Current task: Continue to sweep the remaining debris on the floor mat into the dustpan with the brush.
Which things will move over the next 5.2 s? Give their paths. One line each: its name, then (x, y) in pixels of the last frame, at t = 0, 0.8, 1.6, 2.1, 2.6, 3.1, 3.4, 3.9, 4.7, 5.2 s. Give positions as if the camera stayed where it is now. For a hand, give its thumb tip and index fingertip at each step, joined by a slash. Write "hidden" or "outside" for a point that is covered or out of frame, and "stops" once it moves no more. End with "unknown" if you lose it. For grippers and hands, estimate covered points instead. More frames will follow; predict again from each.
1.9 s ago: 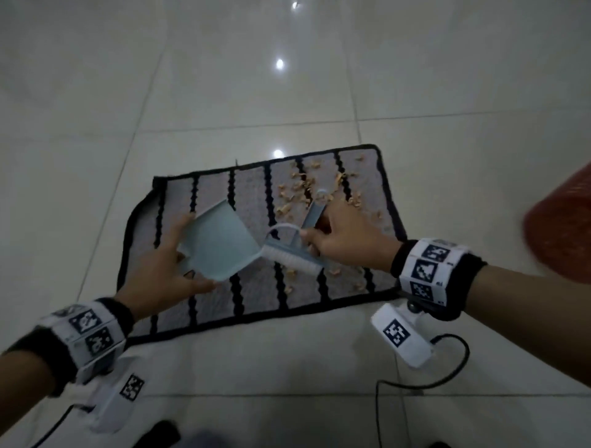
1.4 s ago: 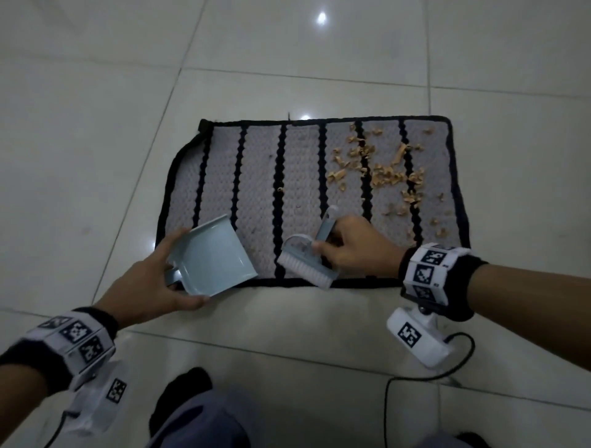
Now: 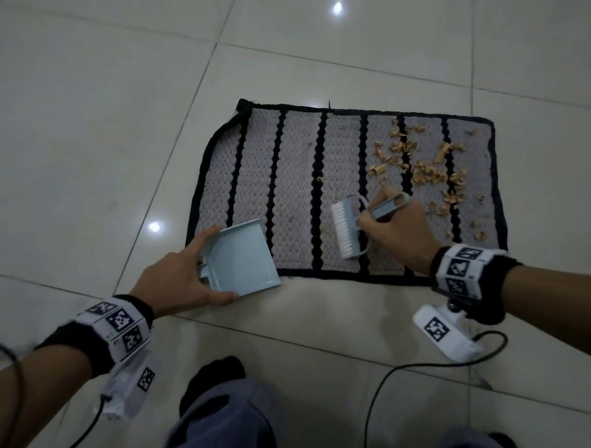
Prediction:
light blue dustpan: (240, 259) (276, 225) (294, 217) (293, 215) (323, 196) (339, 173) (345, 169) (353, 164) (360, 170) (371, 166)
small light blue hand brush: (354, 225) (351, 195) (339, 191) (354, 217) (408, 175) (418, 177) (394, 132) (432, 133) (424, 156) (427, 152)
left hand: (237, 299)/(219, 228) (275, 262)/(257, 196) (292, 249)/(275, 184) (292, 248)/(275, 183) (320, 228)/(304, 164) (338, 196)/(326, 140) (343, 194)/(331, 139) (355, 188)/(337, 135) (364, 190)/(346, 139) (375, 185)/(355, 137)
right hand: (363, 214)/(376, 218) (360, 180)/(370, 181) (346, 177)/(355, 181) (366, 204)/(374, 207) (422, 158)/(433, 164) (428, 170)/(446, 175) (402, 126)/(415, 129) (445, 127)/(460, 127) (438, 162)/(429, 155) (441, 160)/(431, 154)

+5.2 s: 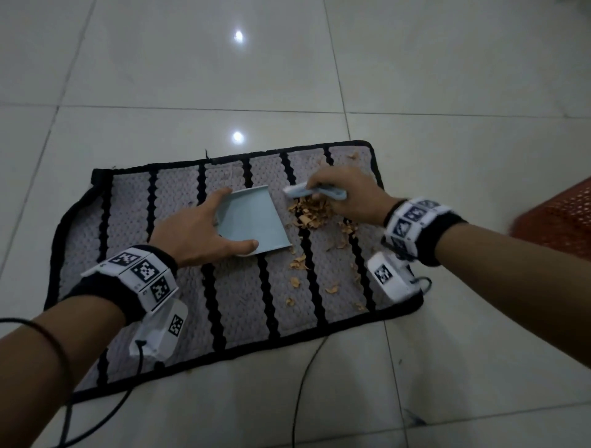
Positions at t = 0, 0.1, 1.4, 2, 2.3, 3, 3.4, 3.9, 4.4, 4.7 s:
light blue dustpan: (252, 220) (251, 222) (264, 223) (260, 227) (239, 240) (261, 245) (262, 248) (266, 248) (262, 263) (233, 264)
small light blue hand brush: (307, 190) (315, 212) (347, 162) (359, 194) (305, 204) (369, 152) (340, 216) (329, 185) (368, 192) (343, 224)
orange-brown debris: (311, 213) (315, 230) (330, 234) (331, 238) (316, 246) (335, 246) (328, 249) (333, 245) (333, 245) (326, 253)
left hand: (257, 243)/(231, 190) (256, 245)/(231, 193) (269, 242)/(243, 194) (264, 245)/(239, 197) (242, 257)/(222, 206) (265, 264)/(248, 209) (267, 267)/(247, 213) (272, 270)/(252, 213) (265, 283)/(249, 226) (238, 292)/(218, 228)
right hand: (323, 196)/(313, 191) (338, 222)/(322, 215) (362, 174)/(349, 157) (364, 204)/(357, 187) (316, 212)/(303, 199) (371, 163)/(368, 153) (361, 235)/(344, 220) (351, 202)/(332, 187) (372, 198)/(365, 193) (359, 230)/(346, 222)

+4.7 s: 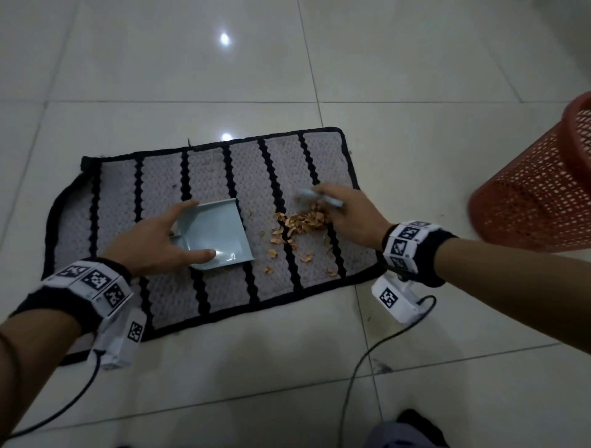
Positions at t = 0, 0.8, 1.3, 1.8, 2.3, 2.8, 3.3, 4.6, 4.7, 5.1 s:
light blue dustpan: (213, 234) (228, 251) (220, 254) (226, 251) (221, 253) stops
small light blue hand brush: (313, 197) (279, 209) (229, 224) (282, 223) (273, 221) (286, 210) (279, 239) (244, 221) (258, 230) (238, 212)
orange-brown debris: (299, 224) (271, 237) (226, 250) (238, 250) (234, 250) (236, 249) (235, 254) (239, 256) stops
left hand: (218, 255)/(199, 204) (231, 288)/(204, 223) (228, 287)/(207, 221) (226, 287)/(204, 220) (224, 291)/(205, 221) (221, 289)/(205, 219) stops
right hand: (326, 201)/(316, 195) (275, 215)/(276, 219) (232, 228)/(233, 228) (288, 218)/(289, 220) (275, 211)/(280, 216) (285, 196)/(294, 204) (292, 238)/(285, 235) (253, 226)/(256, 222) (268, 231)/(267, 228) (247, 220)/(247, 211)

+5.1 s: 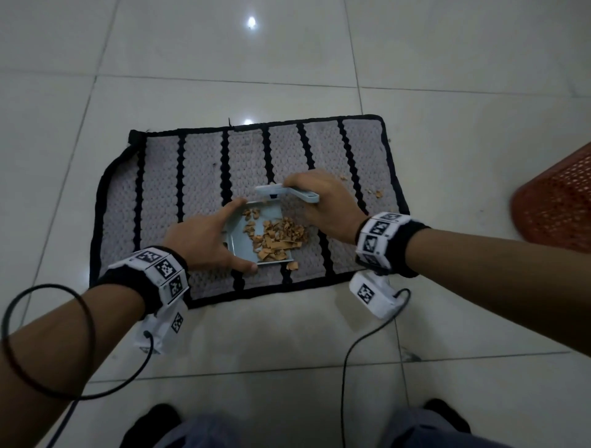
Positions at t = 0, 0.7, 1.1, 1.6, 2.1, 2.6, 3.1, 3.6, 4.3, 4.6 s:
light blue dustpan: (258, 233) (258, 232) (260, 233) (261, 233) (262, 234) (268, 233) stops
small light blue hand brush: (280, 192) (316, 200) (328, 185) (339, 204) (312, 190) (402, 209) (335, 213) (326, 210) (358, 230) (358, 230)
left hand: (257, 267)/(244, 198) (258, 267)/(244, 200) (261, 268)/(245, 201) (258, 268)/(242, 201) (258, 269)/(242, 202) (264, 268)/(254, 201) (266, 269)/(255, 202) stops
right hand: (289, 200)/(288, 192) (327, 202)/(324, 206) (334, 194)/(327, 182) (340, 214)/(341, 202) (319, 206)/(313, 188) (410, 214)/(403, 208) (342, 227)/(343, 209) (337, 226)/(331, 208) (368, 219)/(362, 222) (367, 221)/(359, 225)

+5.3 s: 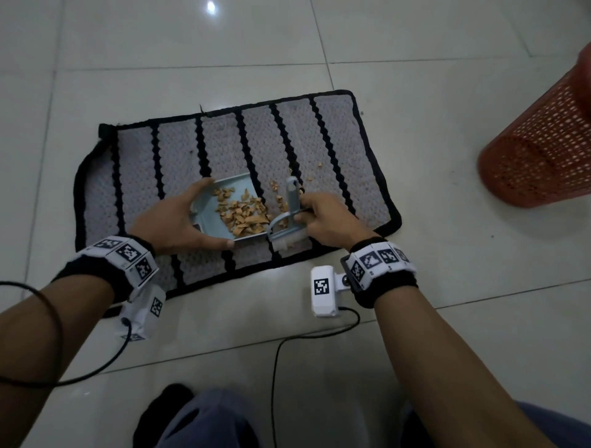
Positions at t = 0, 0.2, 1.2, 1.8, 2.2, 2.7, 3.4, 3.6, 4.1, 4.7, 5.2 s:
light blue dustpan: (229, 209) (218, 222) (185, 242) (227, 234) (235, 231) (231, 230) (235, 230) (235, 231) (229, 228) (236, 230) (237, 230)
small light blue hand brush: (289, 227) (292, 205) (241, 206) (342, 158) (306, 176) (251, 208) (318, 210) (304, 200) (284, 234) (315, 212) (315, 173)
orange-brown debris: (243, 213) (227, 225) (191, 243) (233, 235) (240, 232) (236, 231) (242, 231) (242, 232) (234, 229) (242, 231) (242, 231)
left hand: (231, 243)/(212, 181) (218, 250)/(202, 195) (187, 283)/(163, 215) (226, 269)/(202, 205) (240, 267)/(211, 202) (240, 266)/(211, 201) (237, 265)/(211, 203) (237, 266)/(211, 204) (226, 266)/(210, 199) (240, 269)/(212, 205) (242, 269)/(211, 205)
right hand: (296, 217)/(285, 216) (301, 198)/(294, 196) (246, 200)/(250, 211) (350, 164)/(347, 170) (315, 182)/(311, 172) (262, 224)/(254, 208) (328, 202)/(319, 205) (315, 191)/(305, 191) (294, 225)/(280, 222) (323, 201)/(312, 203) (329, 172)/(319, 168)

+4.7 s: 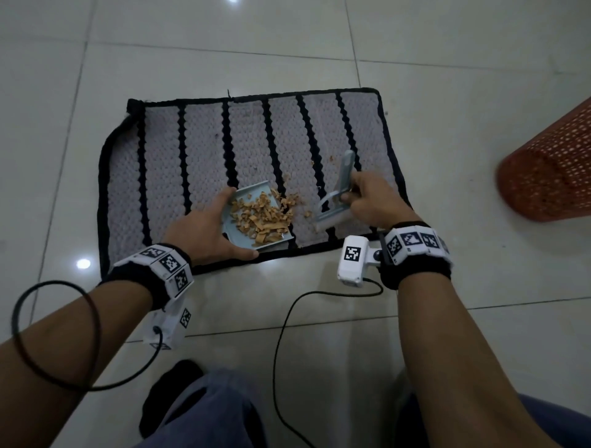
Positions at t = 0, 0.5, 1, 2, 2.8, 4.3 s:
light blue dustpan: (256, 216) (258, 216) (258, 217) (250, 216) (252, 212) (240, 221)
small light blue hand brush: (335, 206) (340, 167) (318, 164) (266, 193) (277, 180) (315, 193)
orange-brown debris: (262, 218) (262, 218) (262, 218) (251, 221) (250, 218) (234, 226)
left hand: (258, 254)/(234, 189) (260, 254)/(234, 189) (261, 255)/(234, 190) (258, 253)/(235, 190) (260, 248)/(235, 183) (241, 258)/(220, 192)
right hand: (344, 196)/(334, 196) (353, 167)/(344, 162) (330, 175)/(322, 161) (274, 212)/(273, 191) (290, 191)/(282, 183) (329, 188)/(317, 185)

